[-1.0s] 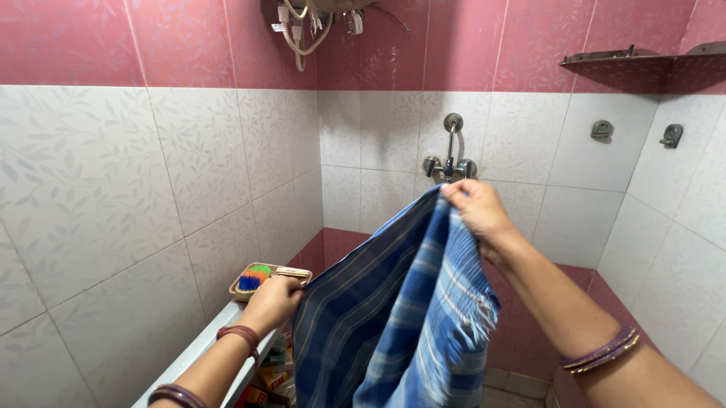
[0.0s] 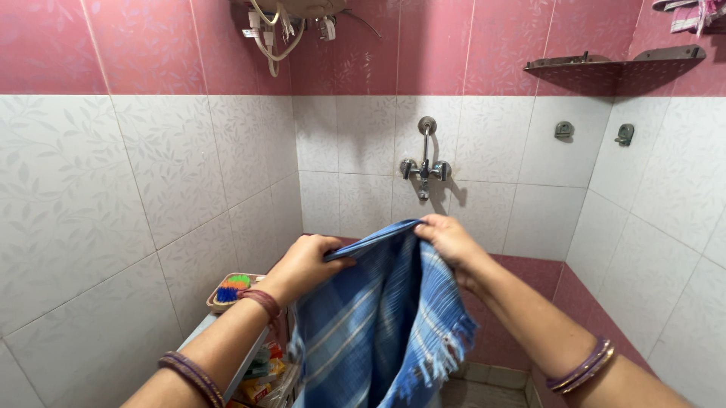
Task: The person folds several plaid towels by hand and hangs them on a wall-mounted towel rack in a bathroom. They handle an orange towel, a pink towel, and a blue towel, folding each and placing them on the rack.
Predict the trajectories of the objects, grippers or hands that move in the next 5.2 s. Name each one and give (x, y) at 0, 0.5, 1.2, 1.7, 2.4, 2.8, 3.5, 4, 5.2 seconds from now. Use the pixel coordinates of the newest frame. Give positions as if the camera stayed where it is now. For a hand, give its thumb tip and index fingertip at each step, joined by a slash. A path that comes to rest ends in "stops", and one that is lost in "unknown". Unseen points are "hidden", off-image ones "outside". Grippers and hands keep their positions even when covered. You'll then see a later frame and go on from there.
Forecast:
blue plaid towel: (380, 317) (390, 312) (380, 337) (398, 335) (379, 336) (368, 316) (345, 305) (313, 303) (315, 309)
left hand: (350, 263)/(348, 253) (310, 262)/(300, 268) (365, 266)/(362, 268) (383, 268)/(376, 273) (359, 278)/(364, 266) (322, 229)/(334, 222) (324, 185)/(336, 184) (307, 176)/(321, 177) (284, 185)/(297, 186)
right hand: (417, 228)/(408, 232) (474, 221)/(469, 225) (415, 275)/(404, 282) (416, 259)/(399, 262) (403, 264)/(396, 271) (453, 268)/(457, 275) (440, 306)/(437, 301) (379, 324)/(375, 311) (376, 324)/(370, 321)

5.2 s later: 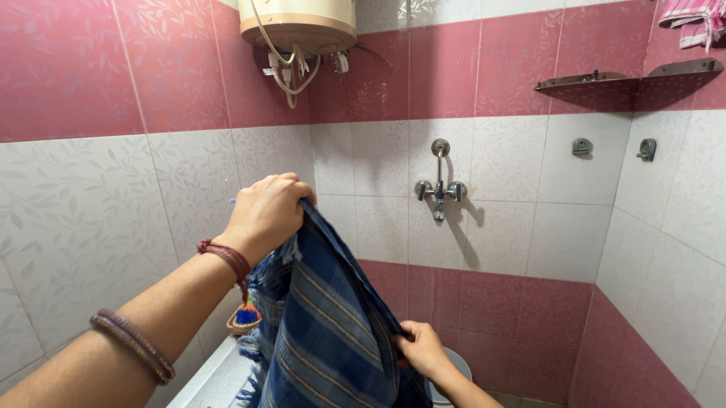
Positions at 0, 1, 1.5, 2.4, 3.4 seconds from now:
blue plaid towel: (329, 323) (378, 316) (380, 325) (364, 350) (346, 326)
left hand: (297, 205)/(309, 205) (265, 297)/(283, 297) (282, 246)/(285, 236) (373, 302)/(366, 293) (303, 269)/(301, 263)
right hand: (390, 338)/(385, 335) (464, 331)/(470, 331) (468, 286)/(468, 298) (372, 288)/(375, 290) (438, 331)/(441, 316)

